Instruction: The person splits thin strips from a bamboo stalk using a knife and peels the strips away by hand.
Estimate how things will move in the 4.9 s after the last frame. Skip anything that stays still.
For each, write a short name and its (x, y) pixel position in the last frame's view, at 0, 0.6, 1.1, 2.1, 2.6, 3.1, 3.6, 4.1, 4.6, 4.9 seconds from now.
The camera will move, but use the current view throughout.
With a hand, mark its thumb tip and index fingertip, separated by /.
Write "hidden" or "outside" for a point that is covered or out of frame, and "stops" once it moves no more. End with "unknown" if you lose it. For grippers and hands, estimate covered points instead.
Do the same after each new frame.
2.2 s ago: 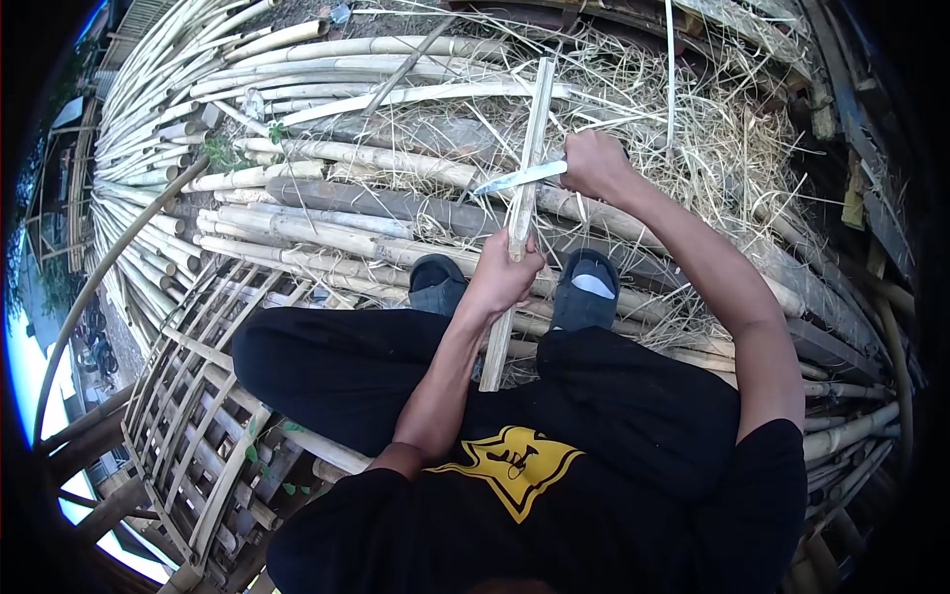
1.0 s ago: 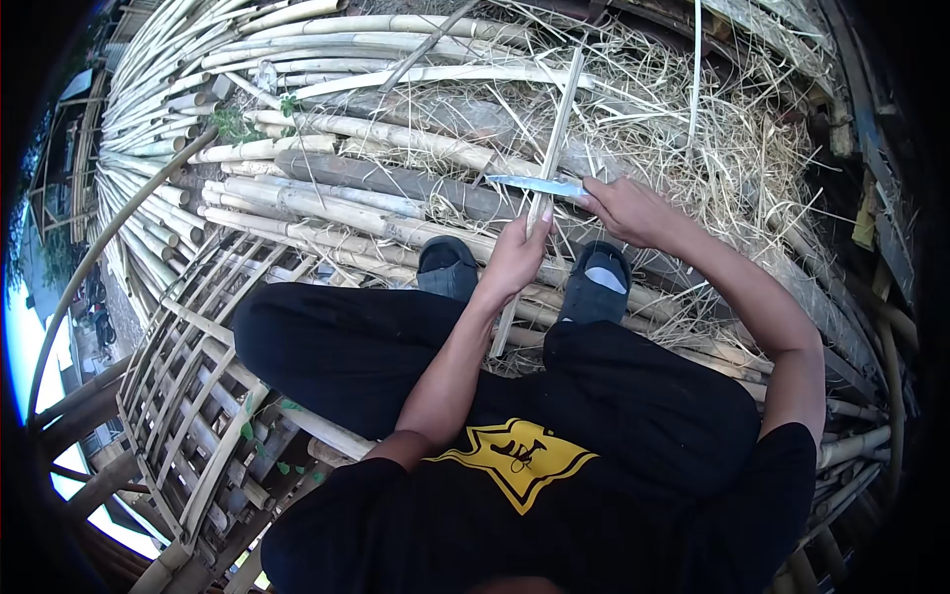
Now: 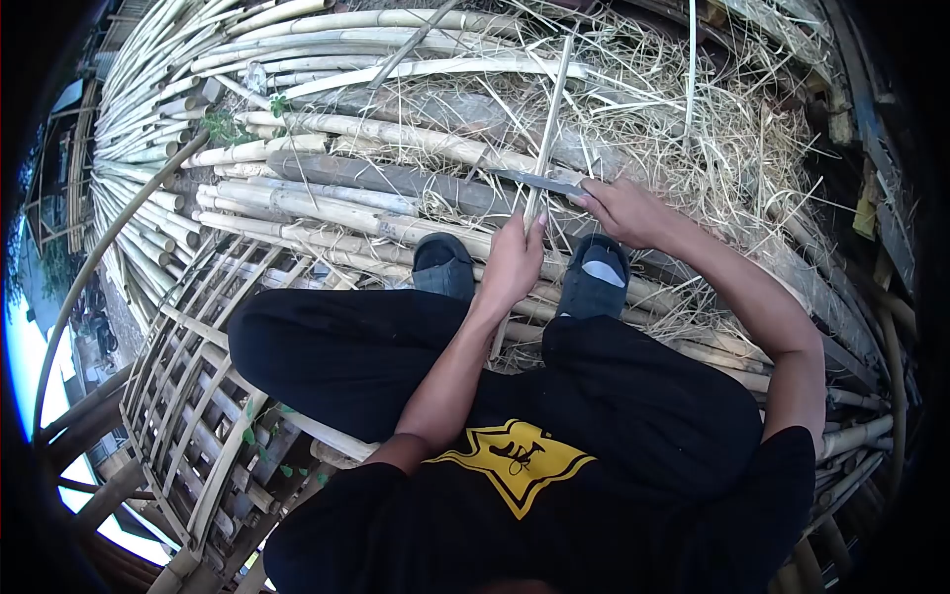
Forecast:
flat bamboo slat: (534, 196) (531, 200) (542, 201) (551, 219) (551, 223) (542, 217) (551, 217) (551, 222) (545, 212) (540, 213)
black-handled knife: (564, 189) (605, 115) (599, 158) (582, 196) (729, 104) (569, 200) (744, 94) (589, 188) (753, 100) (584, 170)
left hand: (543, 216)/(533, 228) (543, 225)/(534, 233) (553, 218)/(550, 244) (563, 230)/(557, 253) (558, 250)/(549, 273) (546, 234)/(533, 243) (555, 244)/(541, 248) (554, 242)/(538, 248) (552, 238)/(543, 255) (547, 235)/(538, 252)
right hand: (580, 199)/(595, 203) (614, 125)/(628, 139) (612, 167)/(628, 180) (592, 207)/(603, 214) (730, 106)/(739, 129) (579, 207)/(595, 215) (745, 97)/(746, 127) (603, 193)/(615, 193) (754, 107)/(754, 131) (602, 186)/(616, 193)

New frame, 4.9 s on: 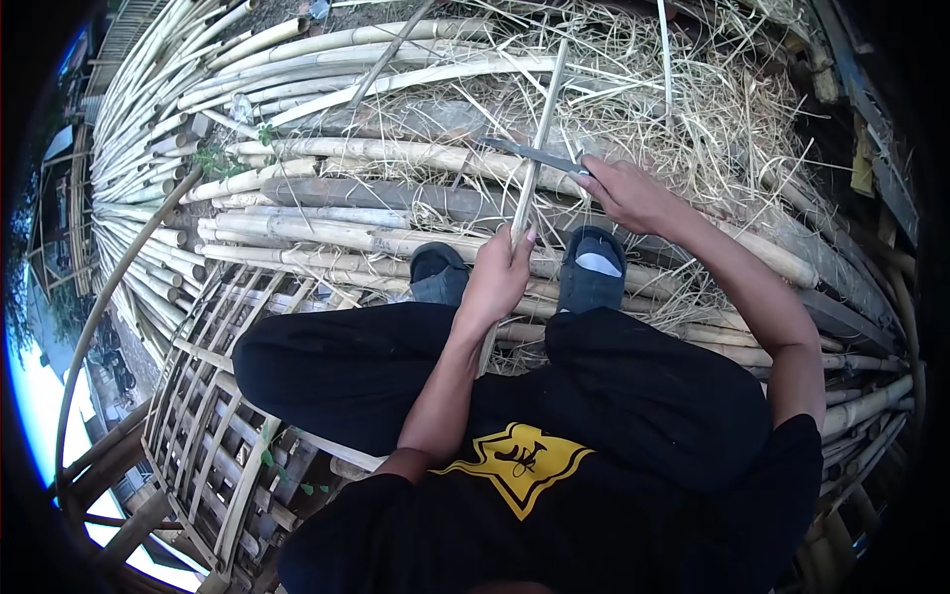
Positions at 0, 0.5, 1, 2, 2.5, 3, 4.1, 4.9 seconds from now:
black-handled knife: (561, 163) (672, 84) (636, 96) (660, 86) (554, 177) (568, 157) (571, 146) (693, 81)
left hand: (532, 234)/(526, 251) (542, 229)/(535, 243) (527, 251)/(518, 259) (527, 250)/(518, 255) (542, 235)/(534, 253) (543, 227)/(533, 243) (518, 220)/(534, 230) (526, 251)/(538, 267)
right hand: (581, 177)/(598, 182) (675, 91)/(681, 115) (642, 104)/(651, 123) (663, 91)/(672, 114) (575, 180)/(594, 191) (581, 160)/(601, 157) (587, 155)/(604, 172) (693, 82)/(698, 102)

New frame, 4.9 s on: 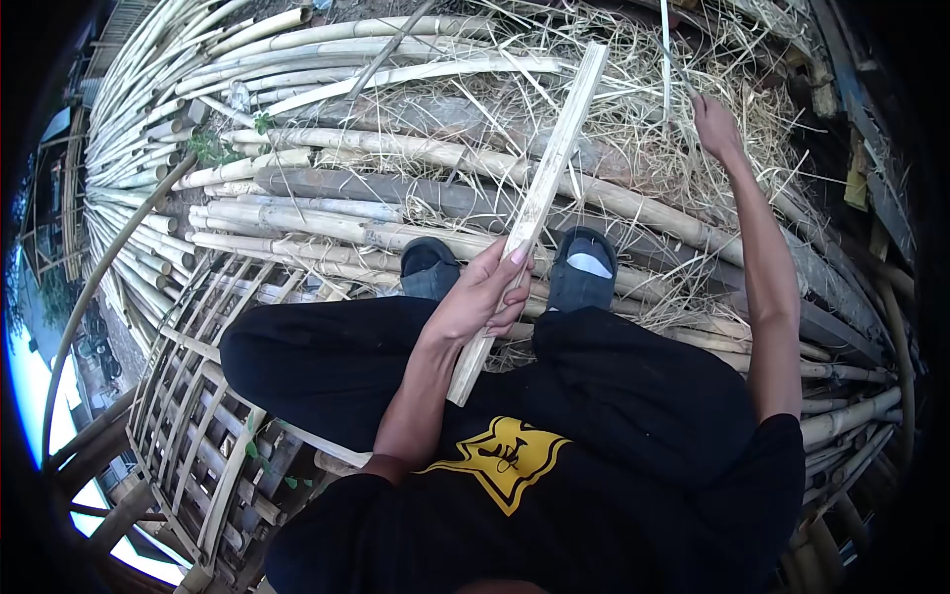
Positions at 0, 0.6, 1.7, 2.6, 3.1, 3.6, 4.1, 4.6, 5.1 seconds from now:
flat bamboo slat: (531, 221) (521, 217) (523, 219) (521, 221) (517, 214) (517, 222) (516, 213) (515, 221) (513, 211)
black-handled knife: (692, 89) (563, 161) (596, 123) (602, 103) (555, 143) (605, 102) (562, 136) (718, 78) (544, 191)
left hand: (521, 247)/(531, 264) (520, 226)/(534, 241) (521, 230)/(534, 243) (516, 241)/(531, 256) (499, 226)/(518, 245) (502, 229)/(519, 246) (499, 231)/(514, 250) (489, 253)/(505, 273) (517, 218)/(528, 237)
right hand: (692, 90)/(695, 109) (582, 169)/(600, 177) (611, 129)/(624, 134) (612, 111)/(627, 127) (576, 157)/(597, 170) (619, 106)/(638, 127) (583, 149)/(605, 162) (718, 80)/(722, 109) (561, 200)/(576, 203)

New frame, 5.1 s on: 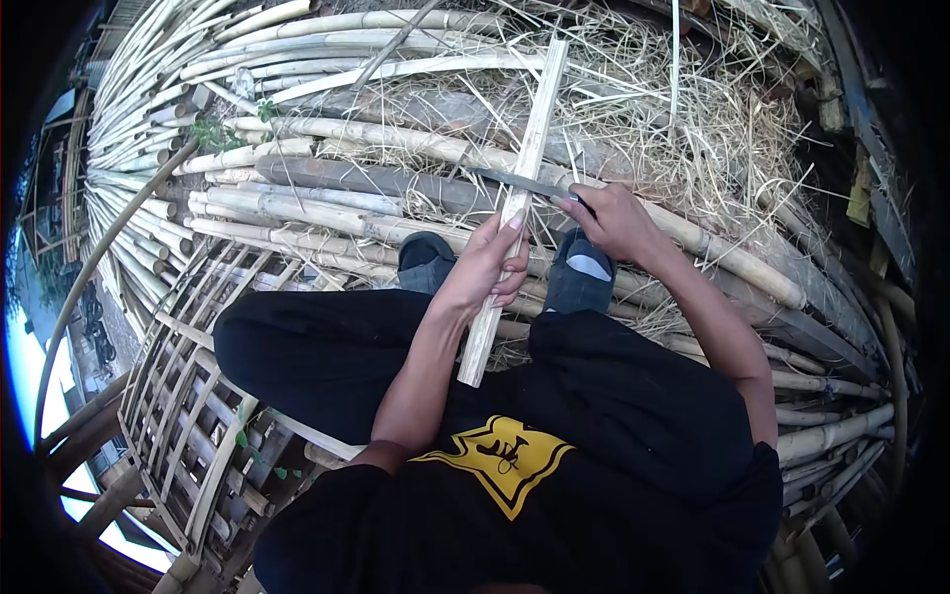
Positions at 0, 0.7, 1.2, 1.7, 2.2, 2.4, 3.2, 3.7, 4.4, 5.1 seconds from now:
flat bamboo slat: (515, 209) (523, 205) (528, 217) (527, 238) (500, 214) (499, 209) (563, 191) (546, 193) (554, 191) (482, 230)
black-handled knife: (546, 190) (596, 153) (563, 183) (634, 118) (766, 97) (697, 124) (625, 152) (604, 156) (586, 154) (580, 199)
left hand: (519, 217)/(529, 237) (530, 221)/(533, 236) (531, 232)/(516, 241) (532, 267)/(519, 276) (495, 257)/(497, 269) (501, 253)/(501, 264) (560, 226)/(565, 232) (554, 223)/(550, 231) (553, 225)/(538, 211) (509, 244)/(500, 218)
right hand: (563, 200)/(578, 204) (614, 167)/(635, 190) (576, 190)/(598, 186) (641, 140)/(659, 150) (759, 103)/(752, 128) (677, 125)/(673, 149) (593, 165)/(586, 176) (587, 171)/(582, 181) (595, 170)/(605, 191) (592, 222)/(603, 203)

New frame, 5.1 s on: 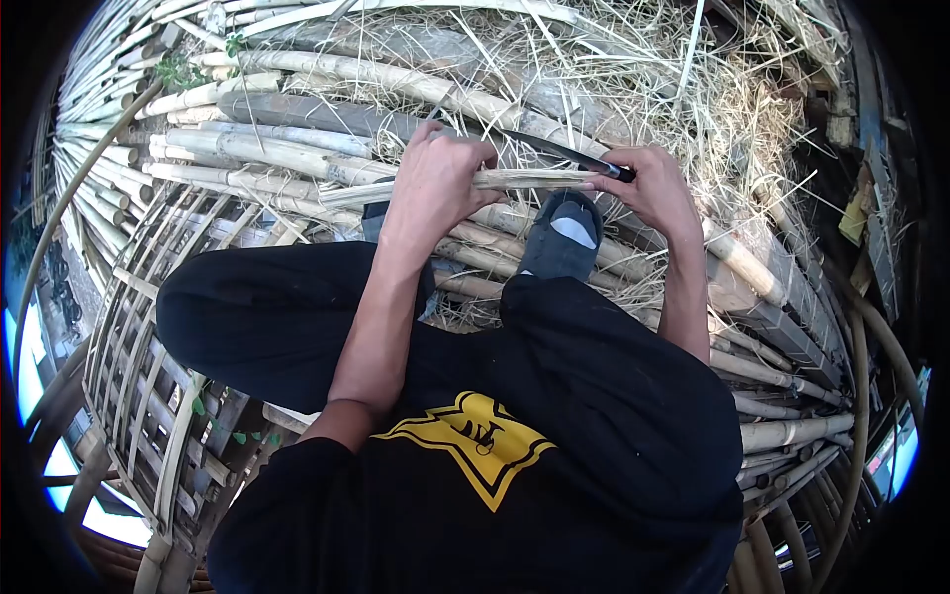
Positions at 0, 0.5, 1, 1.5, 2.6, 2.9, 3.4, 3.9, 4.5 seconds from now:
flat bamboo slat: (463, 181) (614, 105) (579, 130) (560, 109) (608, 120) (613, 126) (615, 123) (559, 106) (546, 98)
black-handled knife: (579, 159) (647, 105) (619, 118) (581, 127) (627, 123) (633, 128) (646, 113) (627, 128) (626, 150)
left hand: (493, 199)/(486, 170) (579, 189)/(555, 149) (562, 182)/(568, 185) (548, 172)/(549, 167) (534, 163)/(528, 173) (511, 143)/(510, 155) (528, 148)/(546, 170) (528, 159)/(556, 185) (517, 151)/(539, 174)
right hand: (590, 187)/(602, 167) (618, 107)/(610, 116) (595, 123)/(585, 131) (580, 157)/(583, 150) (587, 144)/(597, 149) (593, 150)/(603, 149) (603, 139)/(616, 140) (632, 156)/(615, 156) (652, 169)/(657, 159)

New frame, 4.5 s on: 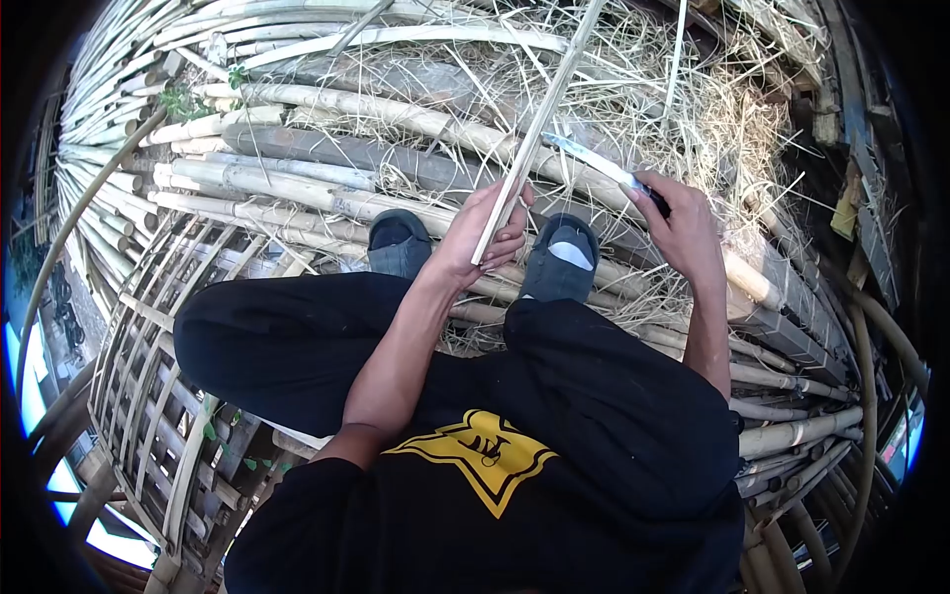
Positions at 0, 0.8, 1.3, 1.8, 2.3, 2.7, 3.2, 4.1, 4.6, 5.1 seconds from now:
flat bamboo slat: (537, 131) (589, 155) (560, 141) (539, 132) (540, 144) (518, 126) (528, 124) (523, 127) (550, 171) (527, 145)
black-handled knife: (615, 174) (630, 125) (595, 111) (574, 96) (564, 92) (741, 87) (802, 53) (519, 203) (649, 90) (532, 197)
left hand: (513, 182)/(534, 203) (549, 216)/(548, 232) (548, 198)/(541, 221) (544, 189)/(525, 224) (553, 195)/(537, 221) (526, 195)/(506, 229) (517, 189)/(523, 220) (534, 223)/(524, 221) (544, 273)/(519, 265) (537, 233)/(508, 237)
right hand: (639, 191)/(644, 180) (649, 140)/(658, 139) (616, 127)/(624, 129) (602, 103)/(609, 106) (590, 85)/(594, 89) (730, 95)/(734, 105) (789, 47)/(790, 63) (543, 215)/(555, 210) (654, 95)/(655, 113) (552, 207)/(569, 212)

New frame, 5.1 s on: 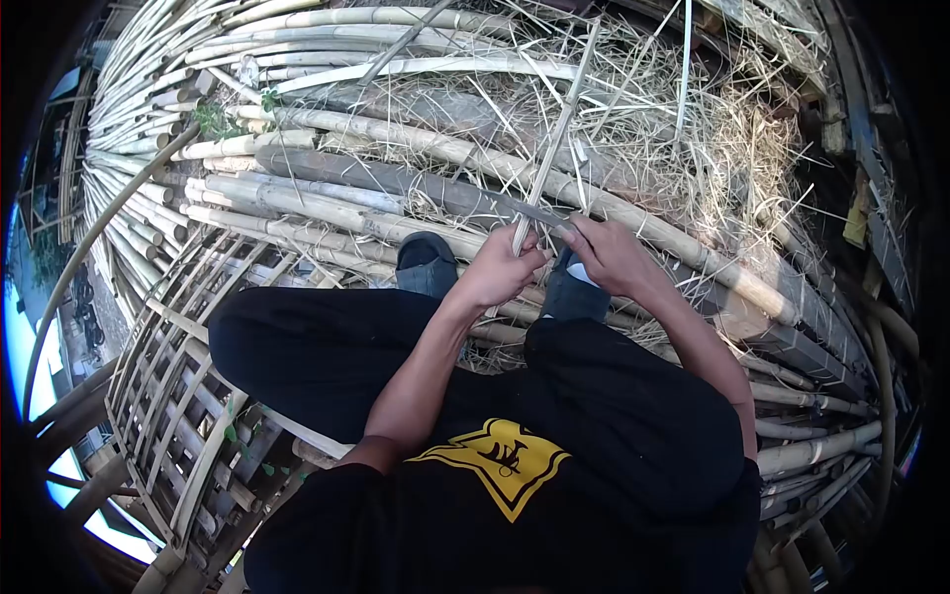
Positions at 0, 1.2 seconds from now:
black-handled knife: (549, 220) (575, 199)
right hand: (568, 229)/(584, 233) (590, 214)/(603, 221)

